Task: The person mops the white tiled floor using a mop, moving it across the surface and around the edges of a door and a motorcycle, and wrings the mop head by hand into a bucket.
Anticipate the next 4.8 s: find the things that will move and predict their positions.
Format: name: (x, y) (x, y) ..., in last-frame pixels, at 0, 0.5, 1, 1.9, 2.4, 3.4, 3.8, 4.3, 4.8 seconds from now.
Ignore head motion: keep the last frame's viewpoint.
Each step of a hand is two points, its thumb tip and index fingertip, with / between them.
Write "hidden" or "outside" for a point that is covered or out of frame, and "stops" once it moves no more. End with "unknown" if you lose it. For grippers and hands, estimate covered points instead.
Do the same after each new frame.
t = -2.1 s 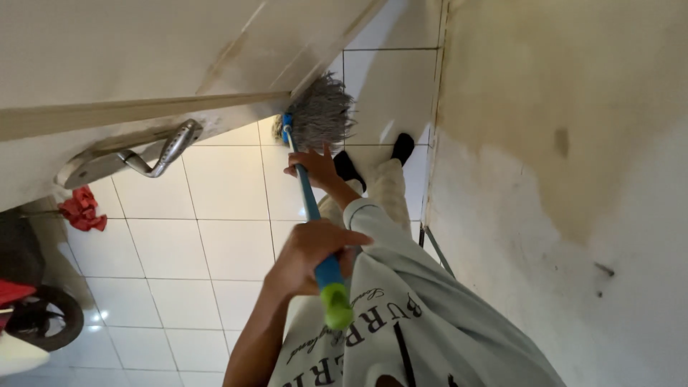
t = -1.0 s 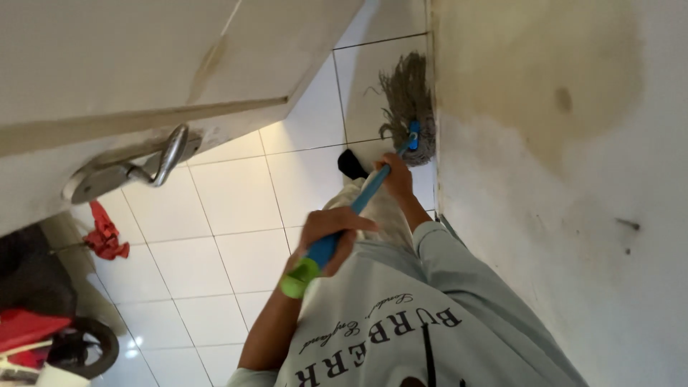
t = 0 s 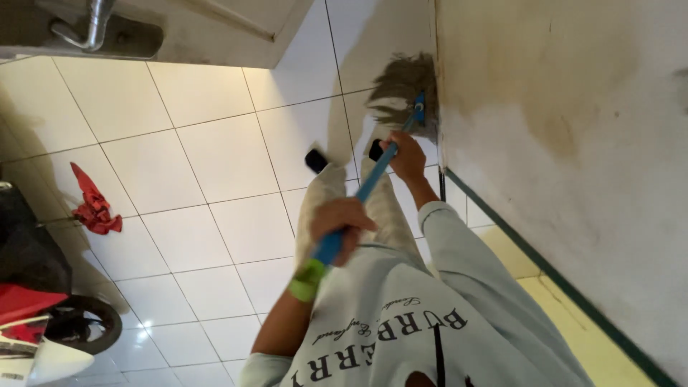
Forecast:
blue-handled string mop: (388, 153) (268, 200) (249, 204) (221, 223) (305, 181) (419, 232) (425, 121) (458, 105) (413, 196)
left hand: (357, 226)/(370, 226) (218, 313)/(233, 311) (176, 301)/(181, 311) (194, 333)/(187, 318) (247, 292)/(263, 305) (398, 257)/(423, 267) (435, 210)/(467, 220) (472, 112)/(488, 132) (415, 193)/(421, 205)
right hand: (381, 143)/(390, 143) (269, 184)/(278, 184) (254, 184)/(263, 182) (225, 201)/(234, 198) (298, 158)/(301, 158) (395, 207)/(401, 214) (377, 85)/(389, 89) (413, 77)/(418, 85) (383, 174)/(392, 179)

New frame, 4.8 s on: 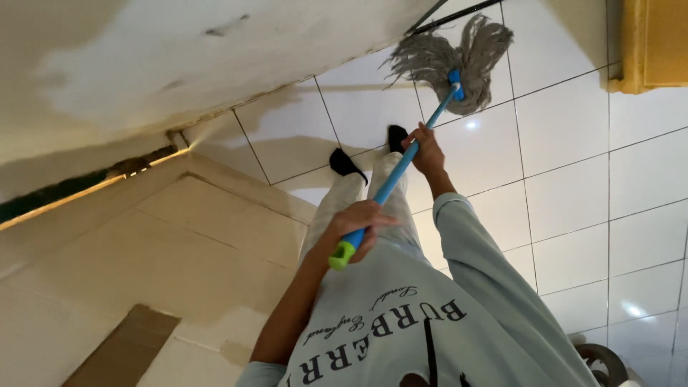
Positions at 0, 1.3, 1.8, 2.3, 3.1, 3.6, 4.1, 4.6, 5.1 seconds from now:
blue-handled string mop: (414, 147) (460, 210) (359, 255) (440, 243) (354, 318) (450, 295) (443, 317) (405, 343) (425, 336)
left hand: (383, 225)/(395, 217) (452, 303)/(465, 296) (440, 356)/(447, 344) (448, 354)/(458, 351) outside outside outside outside outside
right hand: (406, 145)/(409, 137) (437, 193)/(446, 192) (335, 244)/(341, 238) (414, 218)/(422, 211) (330, 285)/(334, 280) (424, 261)/(431, 257) (410, 279)/(413, 276) (377, 307)/(382, 301) (423, 283)/(405, 267)

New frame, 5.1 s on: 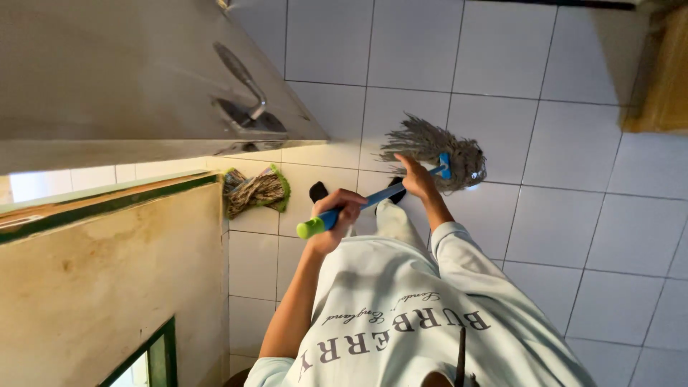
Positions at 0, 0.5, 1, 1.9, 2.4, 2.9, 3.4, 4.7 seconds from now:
blue-handled string mop: (398, 188) (286, 189) (293, 166) (270, 152) (328, 65) outside outside outside
cream door with metal handle: (134, 81) (255, 17) outside outside outside outside outside outside
left hand: (349, 210)/(359, 201) (229, 177)/(187, 122) (247, 170)/(218, 102) (288, 146)/(252, 77) (346, 51)/outside outside outside outside
right hand: (406, 176)/(395, 151) (241, 146)/(265, 102) (255, 138)/(284, 100) (286, 113)/(286, 98) (354, 5)/outside outside outside outside

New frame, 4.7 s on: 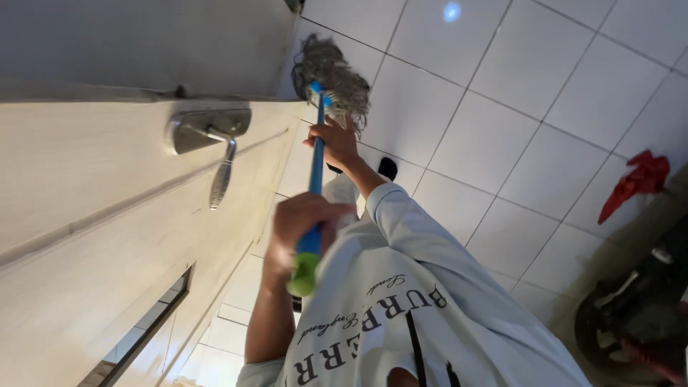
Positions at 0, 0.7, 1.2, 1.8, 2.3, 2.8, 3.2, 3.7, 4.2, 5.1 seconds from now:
blue-handled string mop: (319, 145) (469, 194) (392, 166) (495, 202) (386, 217) (347, 224) (410, 257) (330, 239) (373, 276) (305, 285)
left hand: (341, 228)/(346, 208) (463, 256)/(485, 256) (462, 258)/(482, 248) (489, 260)/(510, 265) (373, 307)/(401, 305) (335, 308)/(356, 314) (370, 309)/(382, 315) (326, 340)/(349, 345) (342, 357)/(357, 363) (327, 384)/(338, 383)
right hand: (306, 145)/(315, 144) (439, 181)/(446, 177) (348, 159)/(355, 156) (460, 184)/(467, 189) (356, 192)/(365, 191) (321, 196)/(330, 195) (394, 231)/(401, 228) (306, 209)/(309, 207) (357, 245)/(365, 239) (285, 259)/(294, 255)

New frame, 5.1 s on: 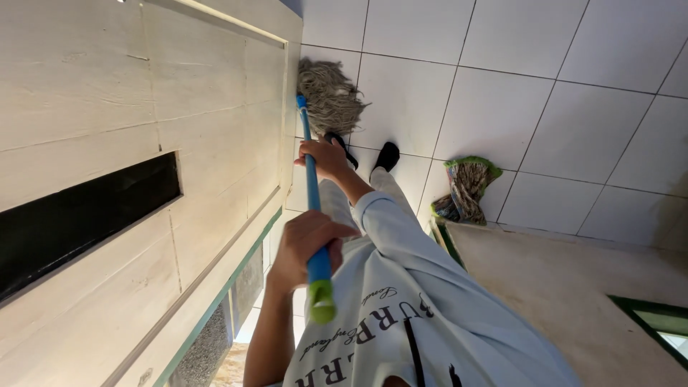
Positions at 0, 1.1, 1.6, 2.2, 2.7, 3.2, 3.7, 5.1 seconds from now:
blue-handled string mop: (310, 163) (313, 185) (317, 182) (454, 188) (568, 181) outside outside outside
left hand: (338, 239)/(350, 232) (295, 288)/(312, 286) (261, 254)/(275, 255) (426, 231)/(439, 234) (583, 276)/(635, 265) outside outside outside
right hand: (295, 164)/(305, 159) (304, 172)/(313, 164) (310, 164)/(319, 163) (428, 160)/(450, 157) (515, 147)/(525, 138) (626, 98)/(653, 84) outside outside

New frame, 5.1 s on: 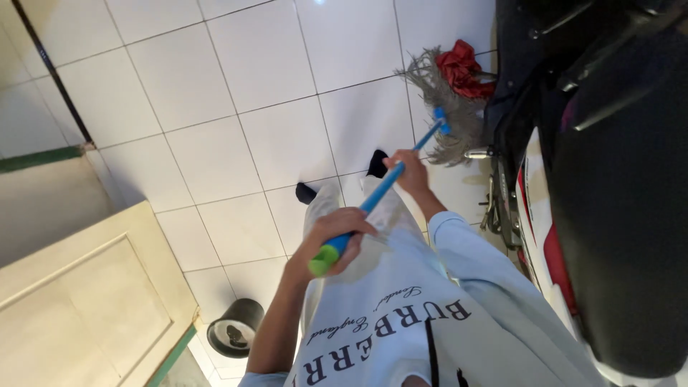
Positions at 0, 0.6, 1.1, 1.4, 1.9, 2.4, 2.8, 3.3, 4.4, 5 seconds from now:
blue-handled string mop: (398, 170) (304, 165) (406, 142) (354, 120) (218, 47) (357, 67) (290, 104) (278, 159) (233, 236) (363, 155)
left hand: (358, 240)/(374, 233) (315, 248)/(323, 242) (381, 219)/(393, 216) (310, 191)/(322, 187) (223, 92)/(225, 78) (284, 96)/(297, 88) (230, 164)/(243, 155) (272, 243)/(281, 237) (252, 322)/(257, 314) (280, 201)/(282, 194)
right hand: (387, 162)/(397, 160) (292, 167)/(298, 159) (398, 137)/(406, 136) (350, 121)/(358, 122) (225, 79)/(234, 76) (365, 86)/(374, 88) (297, 119)/(305, 114) (277, 161)/(287, 155) (233, 225)/(241, 219) (354, 146)/(364, 147)

